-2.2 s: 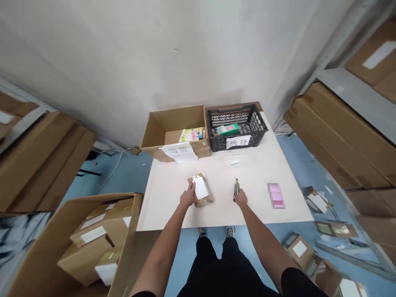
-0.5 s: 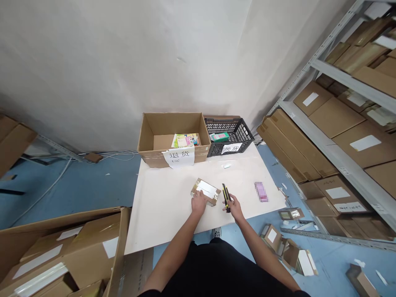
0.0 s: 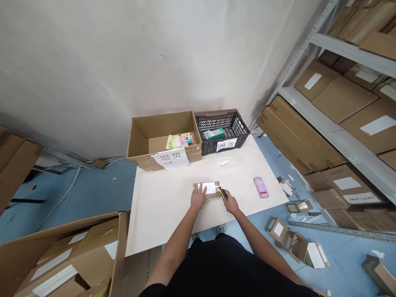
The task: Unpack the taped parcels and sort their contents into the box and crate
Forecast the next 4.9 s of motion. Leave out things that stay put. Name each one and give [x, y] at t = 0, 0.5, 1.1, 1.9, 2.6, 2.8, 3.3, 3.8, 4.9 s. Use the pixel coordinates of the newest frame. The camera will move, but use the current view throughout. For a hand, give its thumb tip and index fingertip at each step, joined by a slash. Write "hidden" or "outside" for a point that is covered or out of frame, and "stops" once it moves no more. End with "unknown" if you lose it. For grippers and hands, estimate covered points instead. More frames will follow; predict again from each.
black and yellow utility knife: [223, 194] [221, 195] [220, 191] [217, 180] [222, 180] [224, 193] [222, 191] [229, 194] [216, 192]
left hand: [207, 198]/[207, 187] [209, 197]/[207, 187] [208, 195]/[206, 186] [204, 202]/[206, 195] [207, 202]/[207, 192] [208, 198]/[208, 190] [208, 197]/[208, 189] [206, 192]/[205, 186] [201, 196]/[198, 193]
right hand: [224, 197]/[224, 191] [223, 203]/[220, 192] [223, 196]/[220, 186] [212, 186]/[221, 176] [222, 185]/[223, 177] [225, 195]/[222, 188] [224, 196]/[220, 188] [228, 198]/[230, 189] [216, 186]/[214, 189]

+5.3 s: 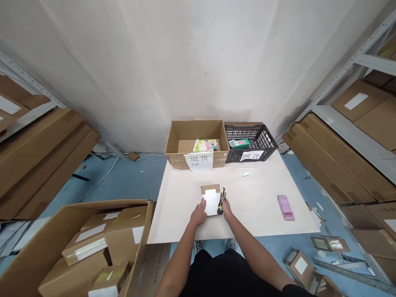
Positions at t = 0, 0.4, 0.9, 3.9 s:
small cardboard parcel with white label: [211, 200] [192, 201] [197, 202] [208, 199]
black and yellow utility knife: [222, 201] [209, 204] [205, 195] [227, 212]
left hand: [204, 214]/[205, 200] [183, 212]/[185, 196] [193, 213]/[194, 195] [203, 200]/[205, 192]
right hand: [222, 195]/[220, 198] [209, 198]/[208, 202] [205, 197]/[206, 198] [223, 209]/[232, 206]

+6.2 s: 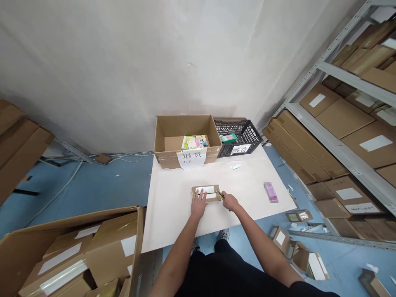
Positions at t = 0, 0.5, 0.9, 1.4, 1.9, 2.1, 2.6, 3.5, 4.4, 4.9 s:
small cardboard parcel with white label: [206, 194] [204, 193] [205, 193] [213, 196] [212, 195] [212, 195] [213, 195] [214, 197] [213, 200] [213, 195]
black and yellow utility knife: [223, 196] [227, 201] [243, 193] [249, 193] stops
left hand: [207, 202]/[208, 191] [207, 200]/[207, 191] [204, 192]/[202, 184] [213, 196]/[207, 192] [214, 198]/[209, 199] [215, 203]/[206, 195] [210, 204]/[207, 199] [207, 205]/[204, 195] [214, 213]/[212, 208] [213, 207]/[213, 205]
right hand: [222, 202]/[221, 197] [229, 202]/[227, 197] [247, 190]/[247, 191] [219, 196]/[222, 188] stops

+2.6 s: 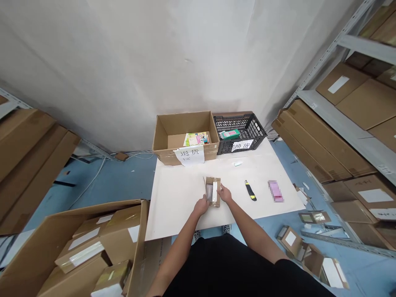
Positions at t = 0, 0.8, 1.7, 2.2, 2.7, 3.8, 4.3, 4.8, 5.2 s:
small cardboard parcel with white label: [212, 192] [213, 194] [211, 197] [212, 192] [205, 195] [191, 198] [176, 194] [168, 197] [168, 197]
white foam wrapping sheet: [209, 192] [209, 192] [208, 197] [208, 193] [203, 197] [187, 204] [193, 198] [204, 192] [204, 192]
left hand: [207, 201]/[205, 196] [203, 202]/[202, 192] [210, 209]/[209, 205] [208, 204]/[209, 202] [199, 211]/[201, 212] [186, 215]/[189, 216] [170, 211]/[173, 209] [174, 219]/[177, 208] [189, 213]/[194, 206]

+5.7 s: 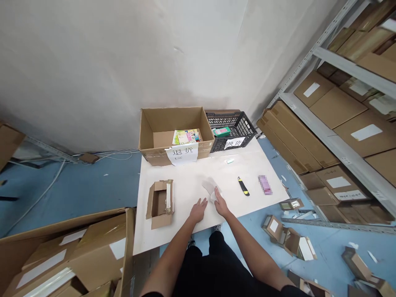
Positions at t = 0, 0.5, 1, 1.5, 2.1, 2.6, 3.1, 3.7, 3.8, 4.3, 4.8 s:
white foam wrapping sheet: [211, 189] [222, 186] [215, 190] [212, 185] [194, 204] [187, 207] [199, 198] [203, 184] [204, 183] [208, 181] [208, 181]
small orange product packet: hidden hidden hidden hidden [208, 188] [209, 189] [209, 176] [210, 158] [213, 157] [225, 155] [231, 151]
left hand: [201, 212]/[207, 202] [197, 210]/[198, 199] [210, 199]/[207, 189] [206, 184]/[208, 182] [184, 206]/[183, 196] [207, 188]/[205, 184] unknown
right hand: [216, 203]/[213, 188] [231, 194]/[235, 183] [220, 195]/[220, 183] [215, 204]/[223, 190] [210, 201]/[208, 189] [217, 206]/[211, 194] [222, 205]/[218, 198] [224, 164]/[223, 157] [224, 159]/[221, 155] [248, 154]/[242, 150] [258, 167]/[253, 158]

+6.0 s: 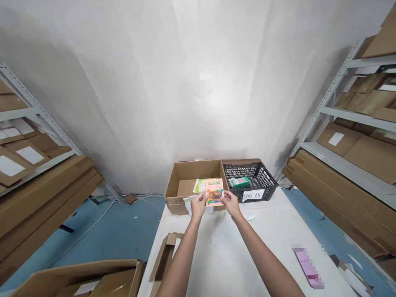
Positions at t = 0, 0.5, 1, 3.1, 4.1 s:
small cardboard parcel with white label: [168, 258] [168, 258] [168, 258] [242, 267] outside
white foam wrapping sheet: [227, 235] [227, 235] [233, 249] [215, 260] outside
left hand: [209, 193]/[206, 189] [203, 207]/[205, 205] [227, 261]/[228, 249] outside outside
right hand: [220, 197]/[220, 190] [233, 217]/[235, 210] [246, 283]/[244, 269] [233, 280]/[235, 266] outside

